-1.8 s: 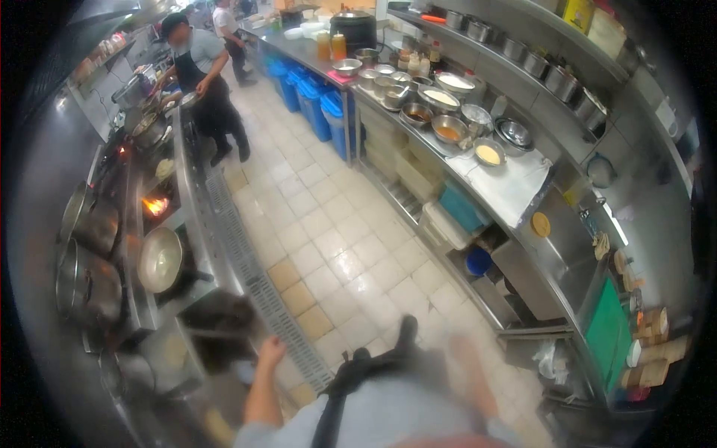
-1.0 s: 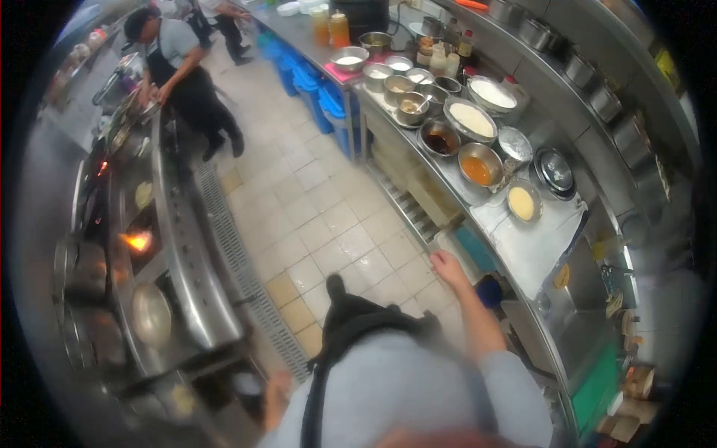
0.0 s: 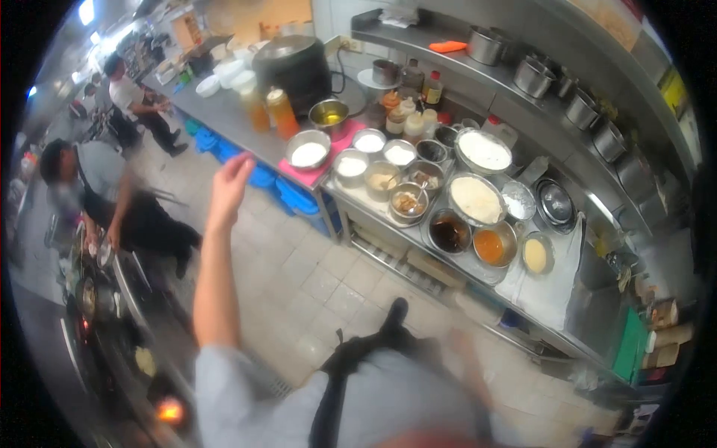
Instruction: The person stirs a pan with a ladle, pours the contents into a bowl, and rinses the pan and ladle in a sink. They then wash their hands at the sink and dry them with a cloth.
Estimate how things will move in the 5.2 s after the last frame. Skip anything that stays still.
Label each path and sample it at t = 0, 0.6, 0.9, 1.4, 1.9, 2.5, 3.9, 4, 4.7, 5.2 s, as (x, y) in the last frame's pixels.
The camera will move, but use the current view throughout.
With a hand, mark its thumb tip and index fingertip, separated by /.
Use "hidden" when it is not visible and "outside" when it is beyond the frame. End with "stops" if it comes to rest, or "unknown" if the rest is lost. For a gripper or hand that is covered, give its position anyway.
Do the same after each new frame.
left hand: (250, 162)/(250, 155) outside outside outside outside outside (514, 255)/(530, 246) (527, 291)/(534, 278) (578, 284)/(575, 280) (603, 307)/(601, 306)
right hand: (446, 336)/(449, 335) (466, 299)/(464, 299) (442, 307)/(439, 309) (415, 326)/(411, 328) (397, 321)/(397, 327) (395, 311)/(397, 316) (411, 387)/(411, 389) (410, 402)/(412, 402) (489, 414)/(483, 415) (498, 424)/(493, 424)

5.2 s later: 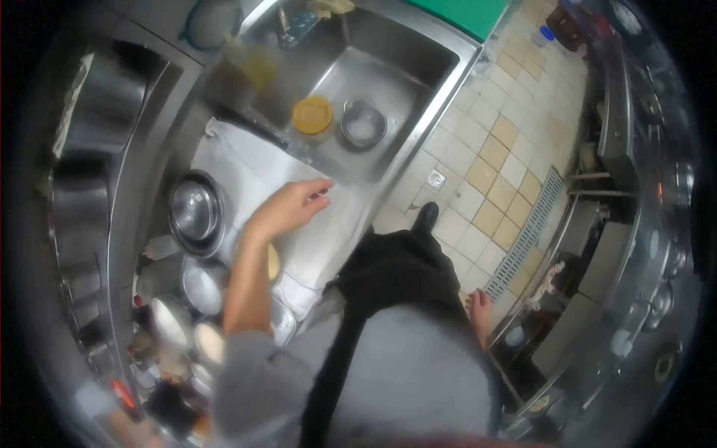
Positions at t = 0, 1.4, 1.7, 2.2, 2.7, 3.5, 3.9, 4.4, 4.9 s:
small steel bowl: (363, 124) (361, 128) (360, 97) (286, 145) (194, 193) stops
curved steel faucet spout: (283, 22) (283, 22) (283, 22) (283, 22) (283, 22) (298, 26) (303, 27) (303, 27) (292, 36)
left hand: (328, 203)/(330, 184) (359, 133)/(354, 139) (364, 109)/(360, 109) (303, 149)/(302, 158) (208, 160)/(211, 165) (295, 41)/(310, 40) (285, 45)/(276, 52) (341, 135)/(336, 135) (333, 137)/(319, 137)
right hand: (475, 292)/(474, 289) (517, 121)/(514, 120) (482, 80)/(474, 77) (422, 25)/(414, 25) (415, 66)/(407, 65) (341, 44)/(340, 45) (287, 47)/(276, 44) (316, 41)/(302, 32) (319, 42)/(306, 32)

